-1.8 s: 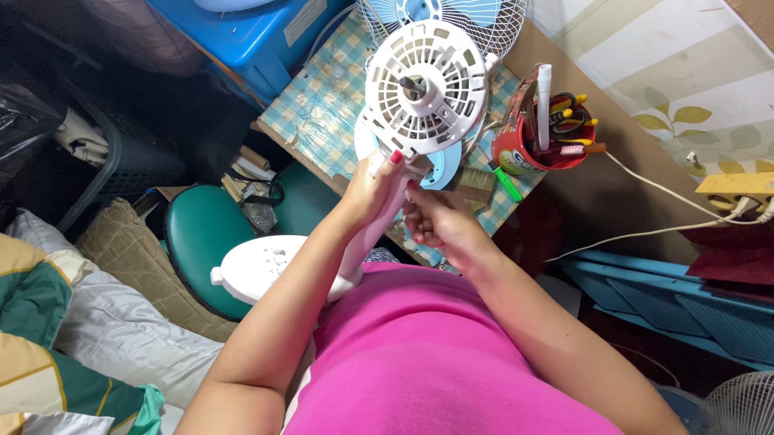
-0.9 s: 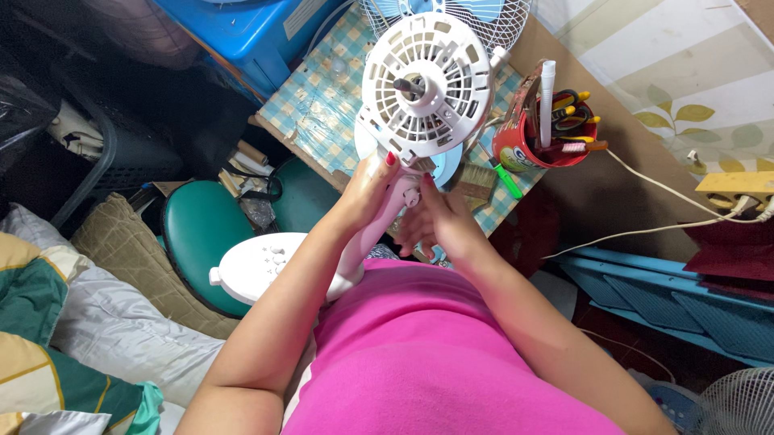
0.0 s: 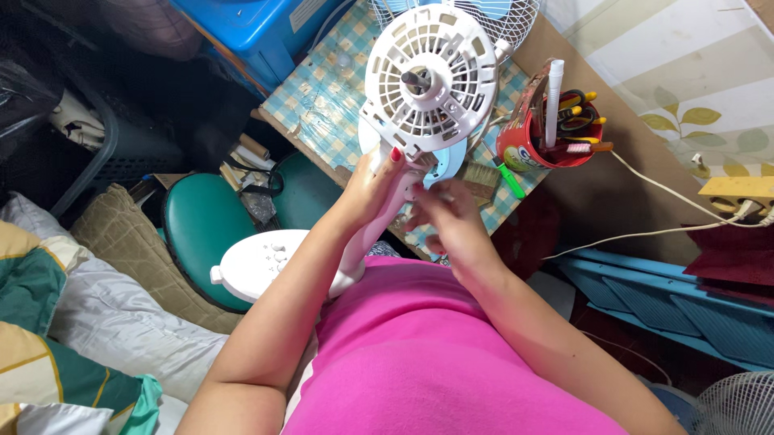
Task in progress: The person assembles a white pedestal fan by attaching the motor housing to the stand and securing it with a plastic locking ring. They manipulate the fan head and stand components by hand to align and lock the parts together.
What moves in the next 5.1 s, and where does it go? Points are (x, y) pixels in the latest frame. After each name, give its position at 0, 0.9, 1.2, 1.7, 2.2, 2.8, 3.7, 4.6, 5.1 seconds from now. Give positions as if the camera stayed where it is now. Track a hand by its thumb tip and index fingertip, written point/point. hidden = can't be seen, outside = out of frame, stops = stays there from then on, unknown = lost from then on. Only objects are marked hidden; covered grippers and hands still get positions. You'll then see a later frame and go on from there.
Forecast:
white fan motor housing: (429, 79) (442, 89) (440, 92) (442, 92) (440, 91) (443, 93) (394, 19) (373, 100) (388, 109)
white fan stand with buttons: (347, 251) (349, 255) (348, 256) (347, 258) (349, 259) (348, 259) (405, 210) (422, 219) (437, 226)
white knob bolt: (411, 193) (420, 198) (418, 200) (417, 198) (417, 198) (422, 198) hidden (422, 143) (433, 149)
left hand: (396, 152)/(420, 152) (408, 160)/(425, 152) (408, 162)/(422, 157) (408, 163)/(422, 153) (408, 162)/(418, 154) (410, 164)/(420, 155) (395, 84)/(419, 105) (347, 148)/(393, 147) (312, 147)/(327, 133)
right hand: (422, 189)/(426, 195) (410, 204)/(427, 203) (444, 189)/(404, 220) (406, 209)/(419, 206) (409, 211)/(426, 209) (407, 202)/(416, 192) (394, 168)/(415, 141) (408, 190)/(414, 164) (420, 199)/(422, 176)

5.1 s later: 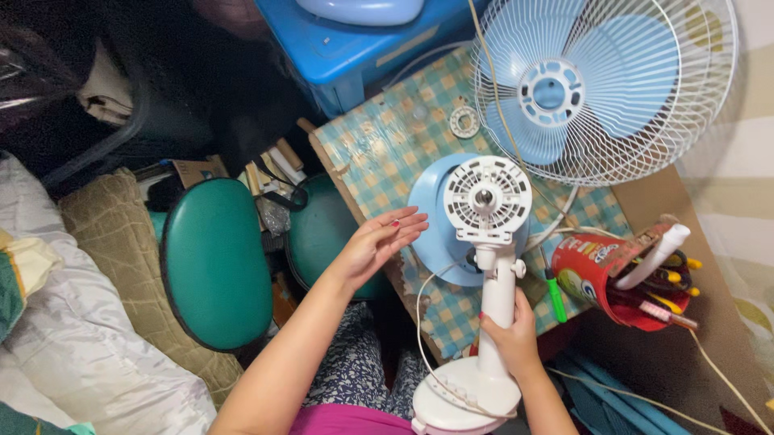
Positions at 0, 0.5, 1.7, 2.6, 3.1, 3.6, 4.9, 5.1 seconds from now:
white fan motor housing: (487, 201) (483, 197) (526, 173) (538, 184) (524, 181) (521, 164) (545, 199) (537, 195)
white fan stand with buttons: (489, 356) (486, 326) (485, 324) (531, 328) (538, 323) (551, 334) (509, 354) (502, 356)
white knob bolt: (519, 268) (518, 266) (549, 256) (525, 255) (518, 264) (530, 271) hidden hidden
small metal nut: hidden hidden (335, 35) (346, 14) stops
left hand: (396, 224)/(415, 209) (313, 30)/(307, 26) (325, 46)/(324, 25) (476, 240)/(497, 171) (459, 182)/(486, 185) (464, 219)/(475, 147) (501, 223)/(526, 137) (495, 226)/(506, 153)
right hand: (482, 316)/(494, 290) (481, 310)/(494, 288) (499, 301)/(503, 277) (493, 302)/(494, 269) (492, 314)/(492, 276) (506, 326)/(496, 293) (484, 306)/(472, 295) (470, 296)/(477, 284)

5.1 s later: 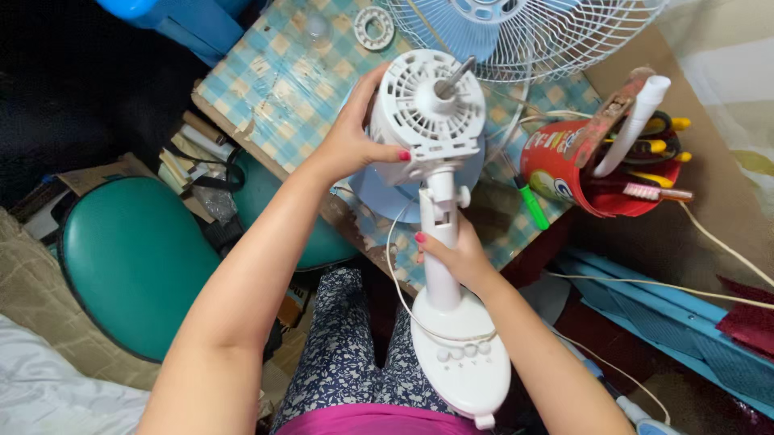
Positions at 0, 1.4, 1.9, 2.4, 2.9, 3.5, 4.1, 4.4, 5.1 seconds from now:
white fan motor housing: (427, 109) (419, 122) (419, 124) (416, 122) (406, 122) (313, 99) stops
white fan stand with buttons: (447, 308) (419, 297) (419, 298) (417, 296) (413, 297) (429, 269) stops
white knob bolt: hidden (442, 203) (444, 201) (443, 201) (463, 198) (366, 112) outside outside outside
left hand: (410, 158)/(395, 62) (419, 210)/(417, 192) (421, 221)/(405, 199) (419, 219)/(404, 206) (415, 221)/(398, 205) (291, 193)/(287, 188) (110, 32)/(100, 20) (138, 2)/outside (359, 180)/(360, 171)
right hand: (419, 240)/(427, 222) (451, 205)/(444, 197) (435, 204)/(432, 200) (436, 207)/(437, 205) (458, 200)/(458, 193) (330, 120)/(330, 108) outside outside (448, 229)/(464, 210)

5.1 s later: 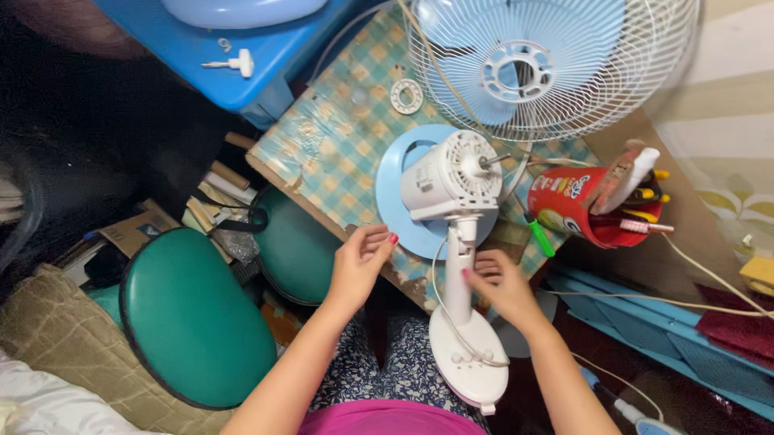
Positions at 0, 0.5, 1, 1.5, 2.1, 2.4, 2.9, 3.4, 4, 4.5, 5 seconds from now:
white fan motor housing: (453, 176) (460, 167) (442, 163) (423, 174) (495, 130) (535, 154) (622, 168) (655, 173) (701, 196) (726, 228) (710, 224)
white fan stand with buttons: (462, 320) (460, 324) (474, 336) (497, 340) (496, 338) (500, 348) (519, 371) (528, 379) (535, 384) (543, 406) (541, 402)
left hand: (393, 237)/(389, 227) (400, 176)/(442, 196) (397, 195)/(441, 191) (389, 188)/(430, 167) (411, 183)/(427, 148) (443, 219)/(428, 161) (514, 219)/(480, 163) (532, 233)/(486, 155) (553, 246)/(532, 197) (634, 286)/(525, 157) (619, 315)/(566, 196)
right hand: (469, 273)/(480, 254) (430, 263)/(441, 233) (439, 269)/(453, 249) (447, 286)/(459, 256) (460, 284)/(459, 253) (464, 297)/(458, 275) (616, 304)/(478, 291) (624, 303)/(486, 298) (619, 343)/(496, 285) (591, 376)/(499, 298) (545, 366)/(514, 281)

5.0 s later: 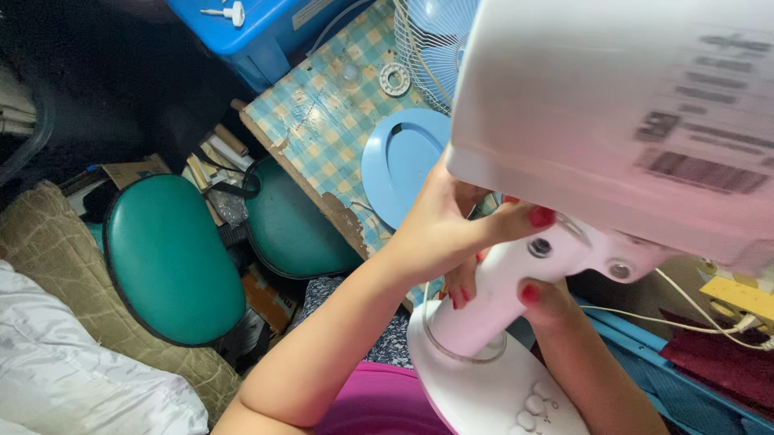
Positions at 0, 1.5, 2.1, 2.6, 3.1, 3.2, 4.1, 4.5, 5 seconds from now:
white fan motor housing: (617, 115) (310, 80) (305, 62) (316, 83) (307, 102) (308, 83) (384, 106) (569, 2) (545, 2)
white fan stand with buttons: (474, 336) (479, 358) (492, 356) (481, 352) (481, 357) (490, 355) (489, 379) (513, 290) (500, 305)
left hand: (544, 225)/(523, 134) (493, 216)/(503, 162) (493, 195)/(501, 143) (476, 227)/(488, 181) (471, 244)/(484, 201) (463, 260)/(477, 219) (531, 238)/(541, 192) (625, 99)/(615, 71) (590, 117)/(576, 109)
right hand: (485, 303)/(473, 228) (437, 257)/(465, 199) (444, 261)/(496, 207) (441, 254)/(484, 220) (440, 273)/(497, 227) (453, 284)/(517, 216) (463, 275)/(500, 224) (498, 185)/(511, 143) (489, 187)/(486, 174)

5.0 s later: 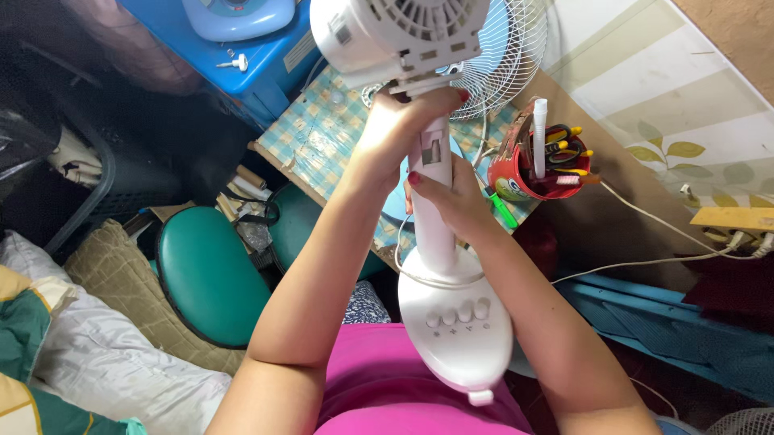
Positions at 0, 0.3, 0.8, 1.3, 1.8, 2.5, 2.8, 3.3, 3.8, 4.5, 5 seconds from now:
white fan motor housing: (402, 34) (421, 33) (442, 34) (467, 32) (420, 47) (414, 57) (413, 60) (404, 74) (382, 105) (396, 130) (399, 130)
white fan stand with buttons: (444, 272) (451, 272) (448, 268) (455, 273) (453, 256) (461, 276) (465, 275) (408, 234) (407, 244) (424, 242) (424, 239)
left hand: (453, 101)/(452, 101) (463, 103)/(456, 87) (490, 94)/(488, 88) (516, 88)/(527, 81) (452, 88)/(463, 90) (449, 108)/(459, 102) (459, 118)/(453, 114) (436, 129)/(439, 131) (412, 152)/(415, 158) (421, 147)/(424, 158) (418, 148)/(424, 155)
right hand: (411, 177)/(412, 170) (414, 182)/(417, 171) (429, 191)/(436, 166) (439, 202)/(451, 159) (429, 210)/(438, 168) (421, 214)/(429, 177) (419, 217)/(428, 183) (402, 218)/(412, 165) (401, 231)/(405, 189) (456, 172)/(452, 159) (406, 169)/(420, 168)

